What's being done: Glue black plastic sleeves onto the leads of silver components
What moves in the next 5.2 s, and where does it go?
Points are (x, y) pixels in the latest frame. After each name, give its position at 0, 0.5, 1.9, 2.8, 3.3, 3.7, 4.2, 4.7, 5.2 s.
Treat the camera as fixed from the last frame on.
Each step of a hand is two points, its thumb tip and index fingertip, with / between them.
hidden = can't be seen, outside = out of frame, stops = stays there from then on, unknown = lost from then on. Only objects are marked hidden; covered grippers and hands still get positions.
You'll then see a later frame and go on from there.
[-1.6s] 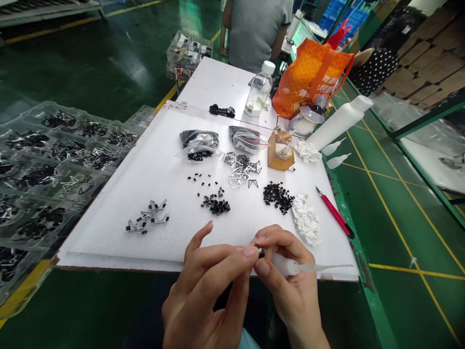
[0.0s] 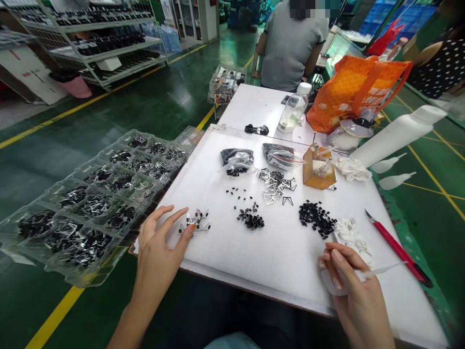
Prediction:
small translucent glue bottle with long nozzle: (340, 281) (337, 280) (338, 280) (400, 308) (420, 288) outside (456, 258) outside outside
silver W-shaped wire component: hidden hidden hidden (263, 217) (245, 228) (240, 241) (254, 253) (274, 259) (303, 276)
left hand: (189, 223)/(187, 211) (240, 204)/(246, 196) unknown
right hand: (329, 249)/(326, 244) (332, 252)/(326, 248) (332, 255)/(324, 251) (382, 285)/(378, 267) (397, 268)/(393, 272) (431, 245)/(427, 248) (453, 240)/(407, 241) outside/(423, 249) unknown

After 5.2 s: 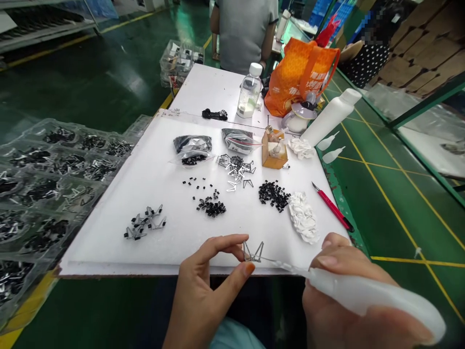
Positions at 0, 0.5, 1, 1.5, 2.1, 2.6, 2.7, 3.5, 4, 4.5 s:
small translucent glue bottle with long nozzle: (374, 299) (354, 277) (350, 276) (356, 279) (347, 278) (359, 281) (366, 278) stops
right hand: (414, 325)/(321, 270) (387, 281)/(316, 256) (377, 292)/(314, 257) (388, 293)/(322, 256) (376, 289)/(312, 256) (396, 296)/(323, 257) (407, 294)/(331, 256) (397, 288)/(330, 255) (394, 286)/(330, 256) (402, 293)/(329, 259)

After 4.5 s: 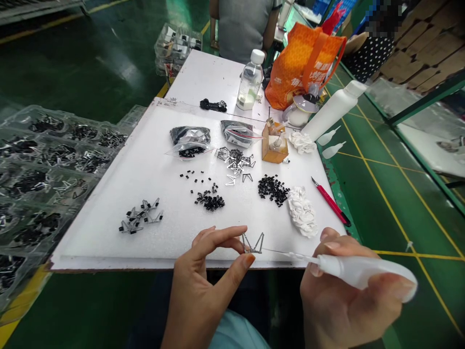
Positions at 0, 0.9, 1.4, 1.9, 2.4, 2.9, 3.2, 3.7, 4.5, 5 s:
small translucent glue bottle with long nozzle: (367, 272) (372, 247) (393, 262) (378, 287) (375, 282) (379, 245) (318, 212) (233, 203) (230, 205) (239, 202)
silver W-shaped wire component: (253, 246) (249, 243) (247, 241) (250, 247) (251, 245) (241, 235) (224, 231) (169, 242) (189, 236) (184, 232)
left hand: (248, 250)/(247, 233) (243, 247)/(240, 229) (241, 246)/(235, 229) (244, 253)/(242, 234) (245, 249)/(241, 231) (238, 239)/(230, 223) (220, 238)/(214, 220) (164, 239)/(166, 224) (185, 229)/(188, 216) (181, 228)/(184, 213)
right hand: (404, 287)/(329, 254) (395, 242)/(347, 234) (445, 267)/(361, 243) (426, 317)/(332, 260) (429, 306)/(333, 260) (377, 228)/(357, 232) (306, 208)/(309, 201) (221, 204)/(220, 206) (221, 203)/(219, 206) (219, 197)/(220, 199)

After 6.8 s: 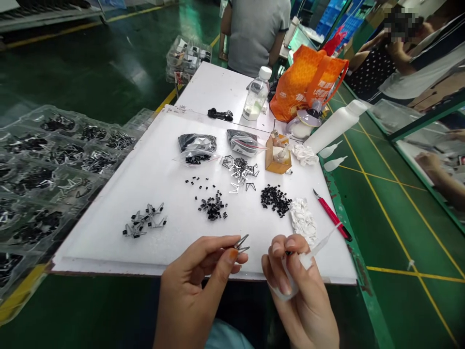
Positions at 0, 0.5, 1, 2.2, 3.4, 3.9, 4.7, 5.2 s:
small translucent glue bottle with long nozzle: (293, 273) (294, 273) (288, 273) (287, 273) (287, 270) (307, 236) (304, 151) (321, 226)
silver W-shaped wire component: (240, 245) (246, 249) (249, 251) (258, 257) (260, 257) (255, 260) (234, 256) (237, 245)
small black plastic sleeve: (288, 253) (284, 250) (279, 249) (259, 261) (260, 260) (252, 252) (231, 242) (232, 237)
thin metal needle: hidden hidden hidden hidden hidden hidden (288, 138) (278, 217)
left hand: (239, 246)/(239, 242) (245, 250)/(245, 251) (245, 256)/(246, 256) (251, 262)/(262, 256) (251, 260)/(265, 267) (253, 255)/(251, 257) (228, 238)/(229, 249) (230, 236)/(229, 243)
right hand: (289, 250)/(288, 252) (284, 249)/(288, 250) (279, 251)/(281, 249) (256, 262)/(261, 263) (257, 259)/(270, 252) (299, 208)/(293, 197) (285, 140)/(283, 148) (341, 187)/(316, 199)

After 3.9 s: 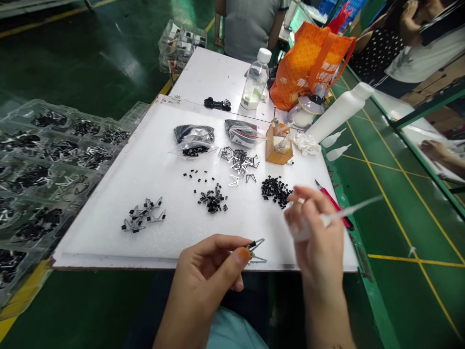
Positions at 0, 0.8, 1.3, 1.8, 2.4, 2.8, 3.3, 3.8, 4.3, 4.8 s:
small translucent glue bottle with long nozzle: (309, 227) (306, 139) (325, 216) (323, 233) (316, 142) (283, 240) (285, 244) (297, 210) (300, 208) (299, 223)
silver W-shaped wire component: (255, 252) (234, 248) (236, 237) (238, 241) (241, 239) (251, 243) (251, 246) (240, 237) (238, 237) (227, 231)
small black plastic sleeve: (252, 244) (230, 235) (231, 230) (232, 233) (237, 237) (252, 246) (252, 245) (235, 228) (233, 228) (225, 229)
thin metal needle: hidden (288, 127) (279, 208) (275, 222) (288, 140) hidden hidden hidden hidden hidden
left hand: (254, 247)/(251, 250) (227, 231)/(229, 242) (229, 228)/(228, 235) (232, 231)/(231, 238) (234, 237)/(231, 243) (228, 252)/(245, 254) (236, 245)/(244, 250) (228, 231)/(230, 239) (226, 229)/(232, 237) (220, 227)/(222, 221)
right hand: (301, 198)/(294, 187) (285, 128)/(283, 137) (347, 173)/(320, 188) (344, 204)/(316, 215) (305, 123)/(300, 128) (251, 263)/(243, 239) (257, 244)/(251, 228) (282, 205)/(281, 206) (285, 200)/(287, 205) unknown

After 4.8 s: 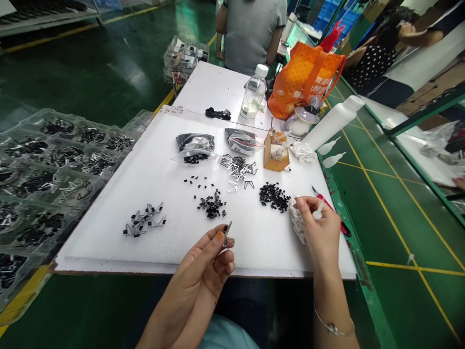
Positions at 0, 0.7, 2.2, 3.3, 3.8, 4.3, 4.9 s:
small translucent glue bottle with long nozzle: (296, 229) (290, 274) (283, 271) (282, 270) (282, 270) (320, 163) (303, 150)
silver W-shaped wire component: (226, 236) (227, 235) (243, 249) (248, 257) (248, 253) (228, 240) (225, 237)
small black plastic sleeve: (225, 234) (218, 229) (232, 249) (241, 262) (241, 258) (218, 238) (215, 234)
small black plastic sleeve: (283, 217) (289, 241) (258, 256) (254, 257) (253, 254) (235, 245) (232, 241)
left hand: (220, 232)/(222, 226) (228, 229)/(222, 213) (237, 252)/(231, 246) (245, 260)/(247, 258) (245, 258)/(247, 255) (223, 236)/(220, 219) (225, 234)/(217, 217)

